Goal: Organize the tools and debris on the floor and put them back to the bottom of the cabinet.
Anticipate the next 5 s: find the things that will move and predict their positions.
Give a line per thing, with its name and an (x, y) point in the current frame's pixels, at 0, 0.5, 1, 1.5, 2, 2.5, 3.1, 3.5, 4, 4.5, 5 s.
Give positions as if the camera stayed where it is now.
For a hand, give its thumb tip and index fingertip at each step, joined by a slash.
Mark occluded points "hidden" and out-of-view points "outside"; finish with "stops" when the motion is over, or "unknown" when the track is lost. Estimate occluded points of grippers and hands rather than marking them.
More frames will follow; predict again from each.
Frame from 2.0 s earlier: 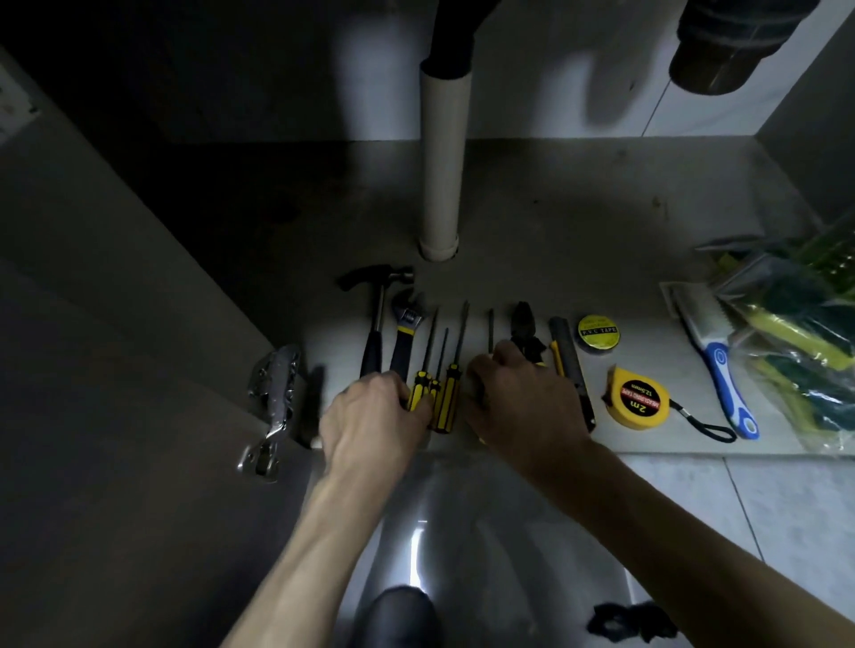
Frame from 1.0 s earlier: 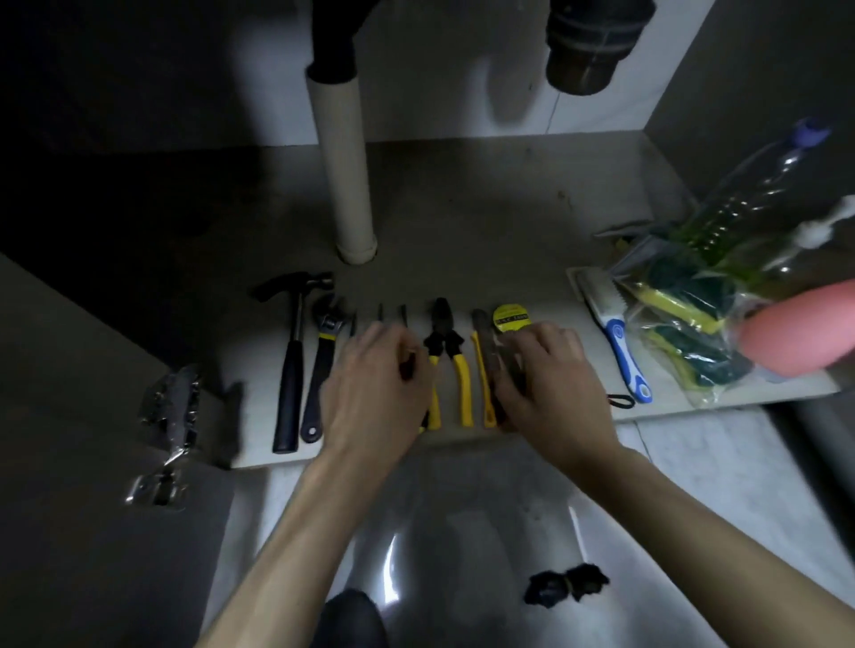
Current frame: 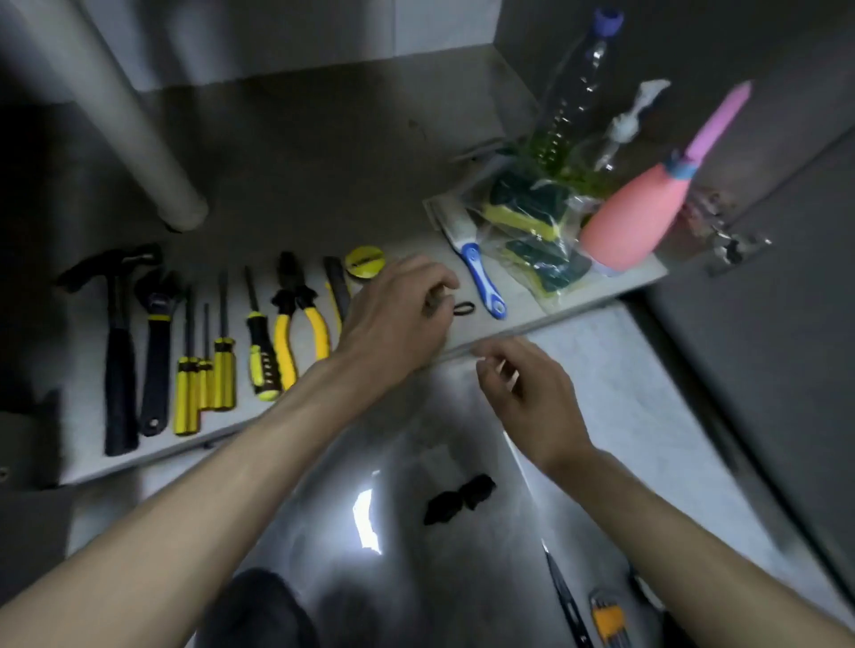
black tweezers: (566, 601) (589, 634) (554, 611) (515, 423) (413, 253) (416, 258) (409, 284) (405, 272) (405, 272) (401, 260) (400, 269)
hex key set in orange holder: (609, 620) (627, 611) (613, 612) (551, 570) (504, 334) (473, 282) (467, 290) (434, 240) (325, 229) stops
left hand: (446, 300)/(450, 292) (577, 603)/(590, 593) (534, 582)/(534, 583) (496, 435)/(498, 424) (396, 240)/(413, 246) (411, 251)/(428, 252) (405, 270)/(418, 275) (341, 213)/(347, 210) (291, 205)/(293, 201) (327, 239)/(328, 225) (319, 236)/(322, 224)
right hand: (485, 368)/(477, 363) (596, 592)/(598, 572) (590, 616)/(606, 579) (528, 585)/(522, 548) (517, 333)/(504, 322) (494, 280)/(487, 273) (487, 292)/(486, 280) (453, 238)/(451, 225) (333, 212)/(338, 211) (410, 272)/(408, 272) (412, 280)/(409, 297)

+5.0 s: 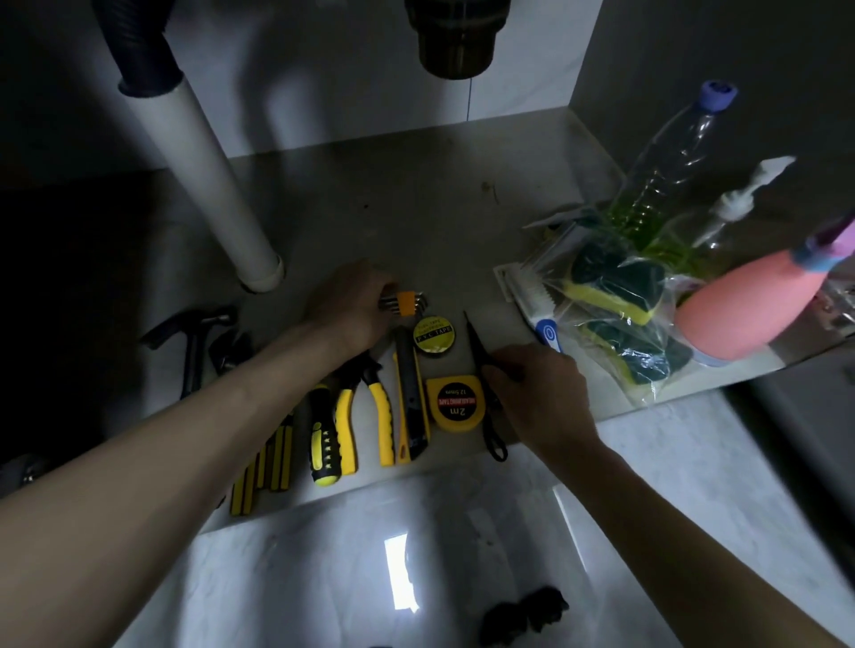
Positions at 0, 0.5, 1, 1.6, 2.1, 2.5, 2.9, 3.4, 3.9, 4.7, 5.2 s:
black tweezers: (478, 351) (488, 366) (498, 380) (498, 380) (498, 380) (498, 380) (498, 380) (498, 380) (498, 380) hidden hidden
small blue plastic fitting: outside outside outside (718, 584) (674, 468) (512, 309) (509, 325) (499, 330) stops
small white plastic fitting: outside outside outside outside (771, 607) (573, 387) (530, 366) (518, 373) (514, 376) stops
crumpled black scrap: (524, 616) (524, 616) (524, 616) (524, 616) (524, 616) (524, 616) (524, 616) (524, 616) (524, 616) (531, 594) (541, 338)
left hand: (396, 308)/(399, 295) (511, 343)/(524, 335) (594, 624)/(588, 598) outside (665, 491)/(684, 451) (518, 321)/(512, 308) (515, 345)/(511, 324) (505, 350)/(508, 324) (496, 349)/(503, 324) (531, 380)/(514, 366) (527, 386)/(512, 379)
right hand: (490, 363)/(485, 380) (563, 398)/(550, 416) outside outside (707, 585)/(725, 573) (536, 391)/(569, 383) (523, 360)/(545, 362) (518, 370)/(536, 379) (556, 447)/(551, 448) (552, 607)/(540, 589) (548, 361)/(556, 360)

